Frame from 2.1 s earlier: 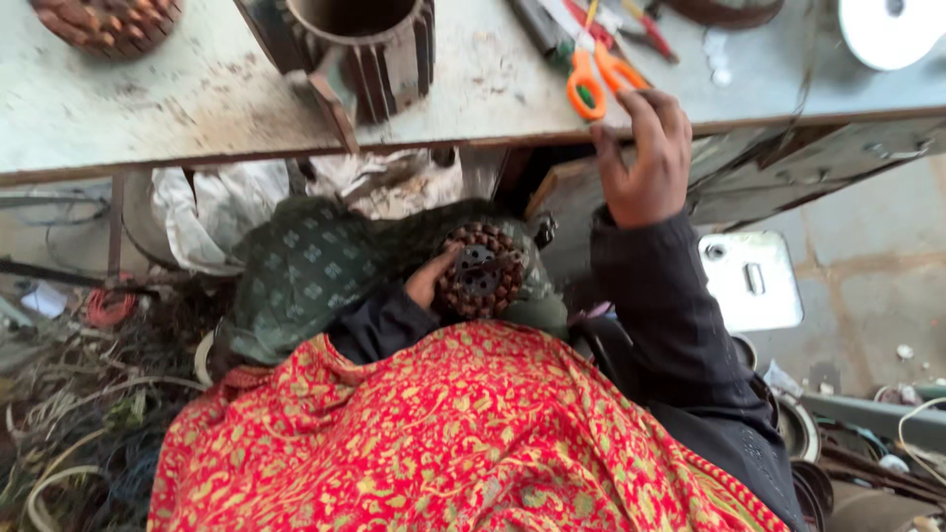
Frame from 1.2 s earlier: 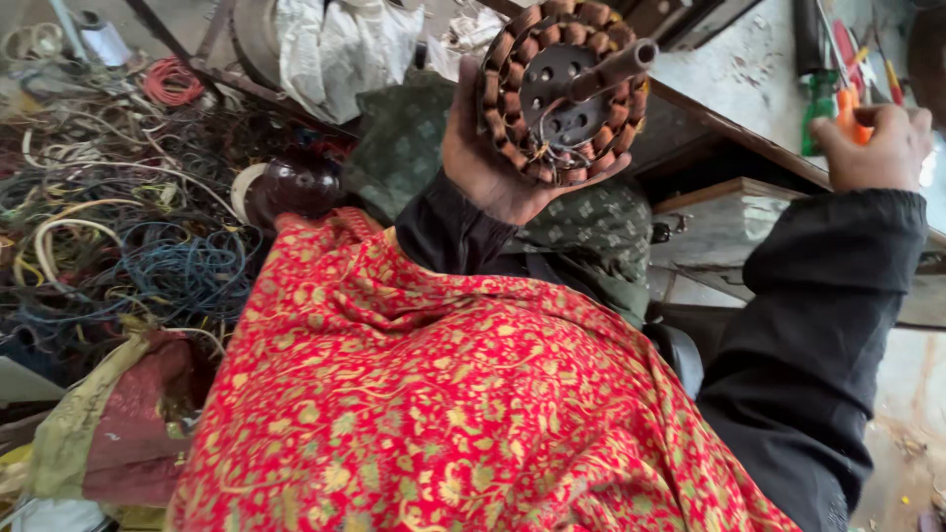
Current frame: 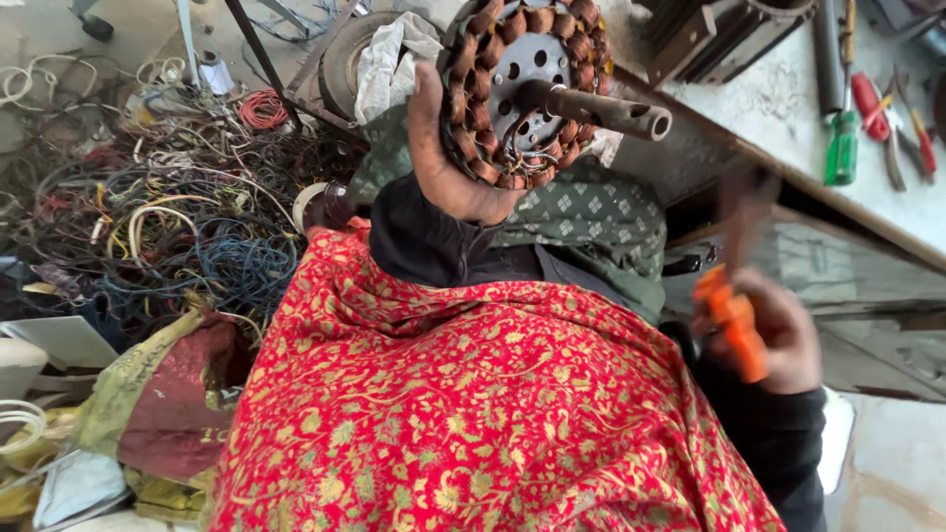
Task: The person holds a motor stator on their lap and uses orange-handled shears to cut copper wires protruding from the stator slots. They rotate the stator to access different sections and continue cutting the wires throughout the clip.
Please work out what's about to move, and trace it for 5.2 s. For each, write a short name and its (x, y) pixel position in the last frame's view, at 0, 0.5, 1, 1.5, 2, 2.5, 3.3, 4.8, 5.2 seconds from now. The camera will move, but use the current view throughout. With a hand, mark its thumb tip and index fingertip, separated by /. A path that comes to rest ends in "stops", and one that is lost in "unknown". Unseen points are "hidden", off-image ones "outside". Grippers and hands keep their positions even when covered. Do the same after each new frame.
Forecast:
copper-wound motor stator with shaft: (526, 89) (558, 88) (522, 78) (566, 95) (594, 153) (528, 94) (523, 105) (572, 120) (530, 103)
orange-handled shears: (727, 278) (649, 282) (660, 279) (648, 266) (595, 293) (615, 292) (618, 289) (645, 284) (694, 254)
left hand: (412, 69)/(515, 10) (428, 57)/(540, 17) (414, 89)/(483, 13) (463, 32)/(567, 13) (541, 88)/(623, 109) (446, 98)/(504, 39) (445, 135)/(493, 56) (464, 79)/(570, 43) (418, 69)/(521, 23)
right hand: (711, 339)/(717, 285) (671, 351)/(677, 281) (701, 359)/(698, 281) (682, 333)/(685, 265) (623, 360)/(612, 294) (648, 373)/(629, 302) (650, 371)/(634, 301) (662, 352)/(664, 285) (672, 324)/(707, 258)

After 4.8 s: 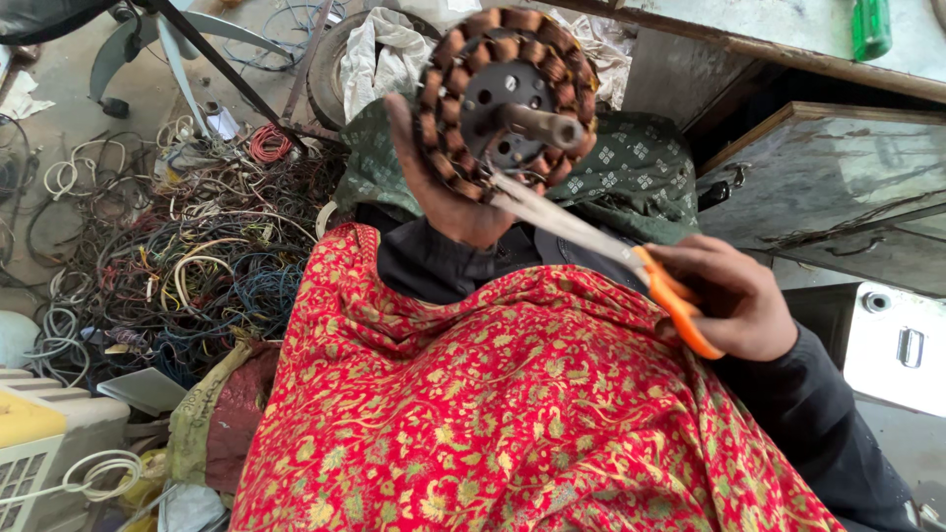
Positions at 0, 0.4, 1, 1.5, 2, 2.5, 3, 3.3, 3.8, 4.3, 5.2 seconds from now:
copper-wound motor stator with shaft: (506, 109) (459, 102) (471, 120) (499, 124) (546, 132) (551, 140) (544, 150) (540, 145) (535, 144) (535, 130) (544, 140)
orange-handled shears: (630, 259) (675, 216) (665, 224) (670, 236) (767, 237) (713, 250) (719, 248) (718, 244) (696, 239) (686, 250) (699, 238)
left hand: (382, 97)/(481, 31) (335, 99)/(427, 23) (326, 109)/(417, 28) (370, 94)/(479, 33) (431, 88)/(566, 55) (423, 110)/(561, 42) (424, 129)/(522, 79) (419, 117)/(503, 69) (417, 123)/(512, 81) (420, 106)/(531, 69) (416, 118)/(512, 76)
right hand: (666, 323)/(654, 253) (671, 292)/(694, 215) (691, 288)/(701, 224) (688, 318)/(681, 243) (706, 296)/(815, 234) (703, 318)/(767, 255) (707, 311)/(768, 255) (711, 314)/(768, 255) (701, 325)/(732, 255) (660, 325)/(703, 256) (701, 317)/(731, 249)

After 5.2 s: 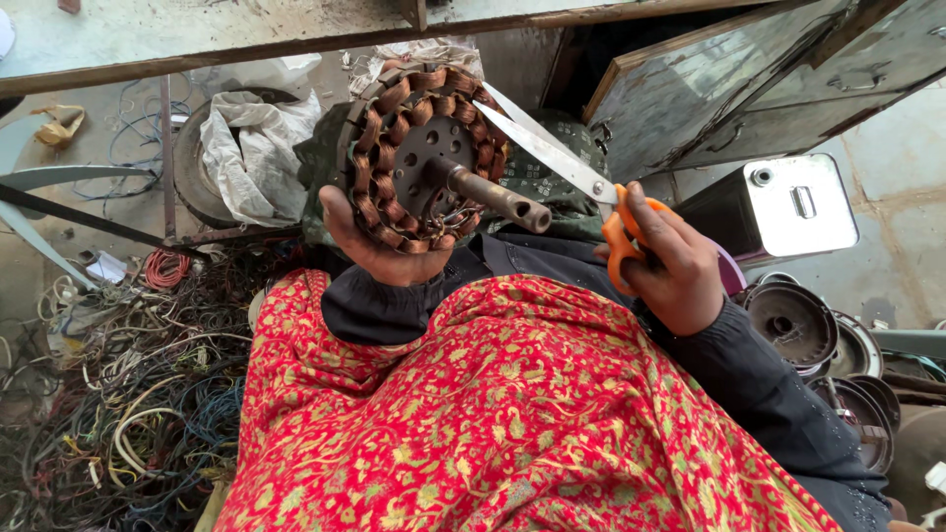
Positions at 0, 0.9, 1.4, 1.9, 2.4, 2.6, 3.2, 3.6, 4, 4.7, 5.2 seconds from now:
copper-wound motor stator with shaft: (426, 160) (417, 148) (434, 157) (405, 134) (379, 126) (390, 127) (408, 133) (404, 133) (379, 135) (307, 153) (260, 195)
orange-handled shears: (599, 189) (606, 191) (590, 201) (592, 195) (572, 216) (570, 216) (559, 226) (553, 217) (532, 231) (507, 206) (492, 204)
left hand: (298, 187)/(369, 115) (297, 154)/(387, 82) (316, 146)/(415, 87) (290, 148)/(381, 79) (269, 150)/(330, 72) (282, 139)/(344, 67) (305, 123)/(388, 70) (304, 133)/(382, 73) (285, 150)/(347, 83) (213, 195)/(254, 113) (208, 260)/(208, 172)
right hand: (631, 257)/(627, 189) (609, 269)/(627, 186) (612, 270)/(605, 205) (599, 270)/(616, 185) (619, 267)/(603, 194) (621, 269)/(601, 197) (598, 279)/(584, 209) (598, 262)/(578, 195) (572, 285)/(547, 229) (559, 242)/(522, 184) (559, 224)/(509, 173)

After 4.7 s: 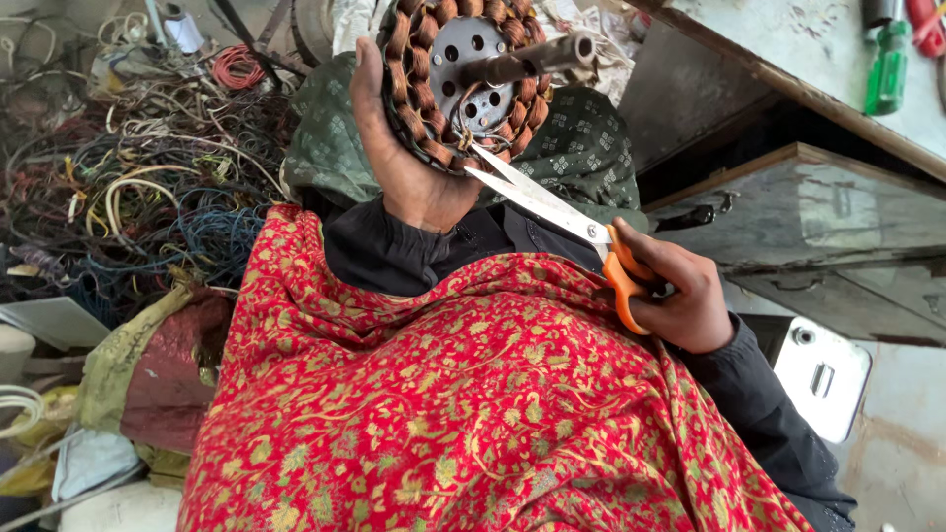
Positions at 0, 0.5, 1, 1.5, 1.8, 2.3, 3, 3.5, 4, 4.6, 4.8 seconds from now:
copper-wound motor stator with shaft: (464, 74) (397, 86) (403, 93) (525, 156) (475, 119) (481, 108) (487, 111) (494, 135) (482, 118) (395, 87) (365, 96)
orange-handled shears: (593, 232) (583, 222) (559, 231) (544, 260) (595, 216) (579, 219) (586, 206) (586, 219) (587, 215) (573, 212) (567, 212)
left hand: (357, 59)/(440, 4) (315, 118)/(363, 33) (302, 107)/(371, 36) (422, 123)/(503, 98) (385, 92)/(473, 63) (388, 93)/(468, 41) (384, 77)/(476, 27) (406, 71)/(528, 73) (391, 55)/(509, 62) (323, 120)/(364, 45) (325, 166)/(320, 65)
right hand: (617, 293)/(622, 221) (629, 277)/(620, 205) (582, 283)/(584, 212) (592, 330)/(550, 268) (601, 278)/(617, 205) (587, 284)/(594, 211) (596, 265)/(608, 200) (598, 278)/(605, 210) (609, 287)/(600, 216) (605, 266)/(599, 197) (601, 271)/(594, 204)

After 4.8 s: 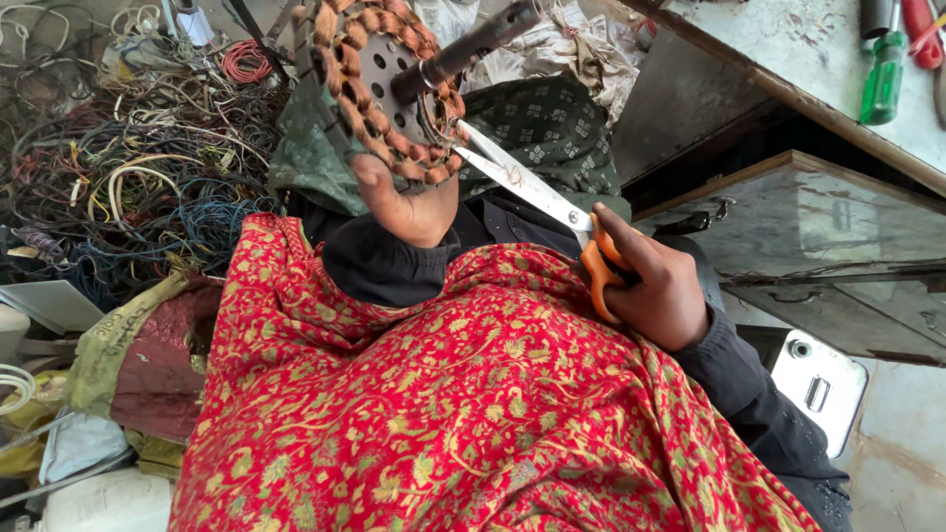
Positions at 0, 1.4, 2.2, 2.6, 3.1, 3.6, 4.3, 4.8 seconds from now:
copper-wound motor stator with shaft: (384, 89) (463, 99) (468, 103) (480, 108) (442, 83) (487, 122) (499, 118) (497, 107)
orange-handled shears: (573, 217) (556, 241) (558, 210) (569, 230) (614, 226) (599, 221) (579, 219) (573, 226)
left hand: (340, 155)/(341, 56) (366, 68)/(458, 34) (384, 91)/(458, 47) (399, 80)/(475, 51) (350, 61)/(429, 13) (416, 60)/(514, 46) (428, 65)/(512, 50) (415, 54)/(500, 42)
right hand: (603, 278)/(600, 211) (574, 305)/(562, 242) (574, 258)/(580, 194) (591, 310)/(576, 227) (631, 261)/(631, 197) (636, 264)/(619, 195) (593, 278)/(587, 214) (626, 289)/(578, 256)

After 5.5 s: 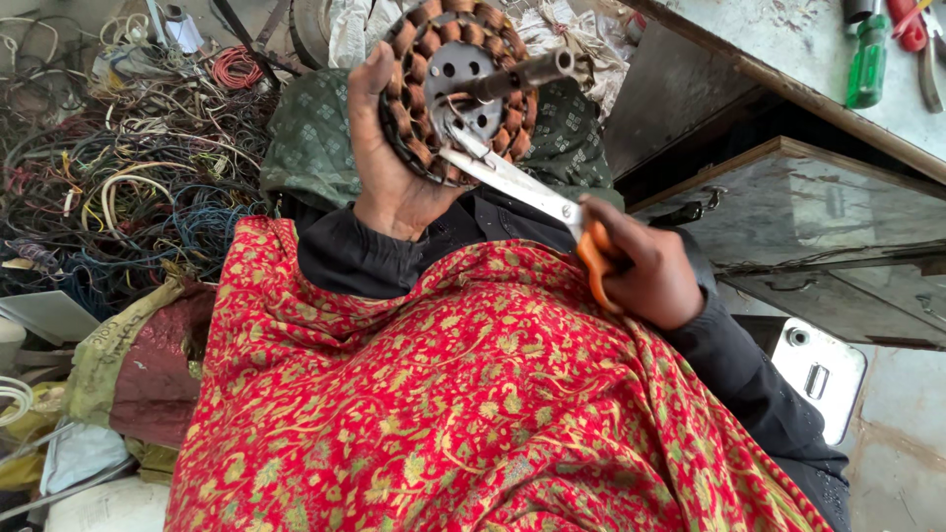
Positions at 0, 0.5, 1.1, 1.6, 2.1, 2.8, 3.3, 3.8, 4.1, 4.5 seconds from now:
copper-wound motor stator with shaft: (458, 92) (439, 74) (441, 74) (487, 108) (487, 99) (492, 116) (482, 105) (442, 70) (429, 75) (404, 79)
orange-handled shears: (568, 213) (573, 226) (632, 177) (621, 166) (567, 206) (580, 198) (569, 215) (556, 240) (562, 239) (555, 235)
left hand: (375, 61)/(459, 27) (336, 46)/(440, 5) (351, 46)/outside (431, 62)/(507, 44) (429, 63)/(501, 30) (448, 83)/(504, 58) (426, 68)/(490, 41) (357, 50)/(402, 15) (350, 82)/(401, 19) (344, 106)/(366, 18)
right hand: (588, 267)/(586, 206) (616, 303)/(585, 245) (662, 219)/(675, 156) (645, 211)/(660, 151) (612, 269)/(563, 227) (581, 268)/(584, 197) (619, 286)/(562, 230) (582, 316)/(573, 228) (579, 321)/(572, 229) (568, 312)/(567, 224)

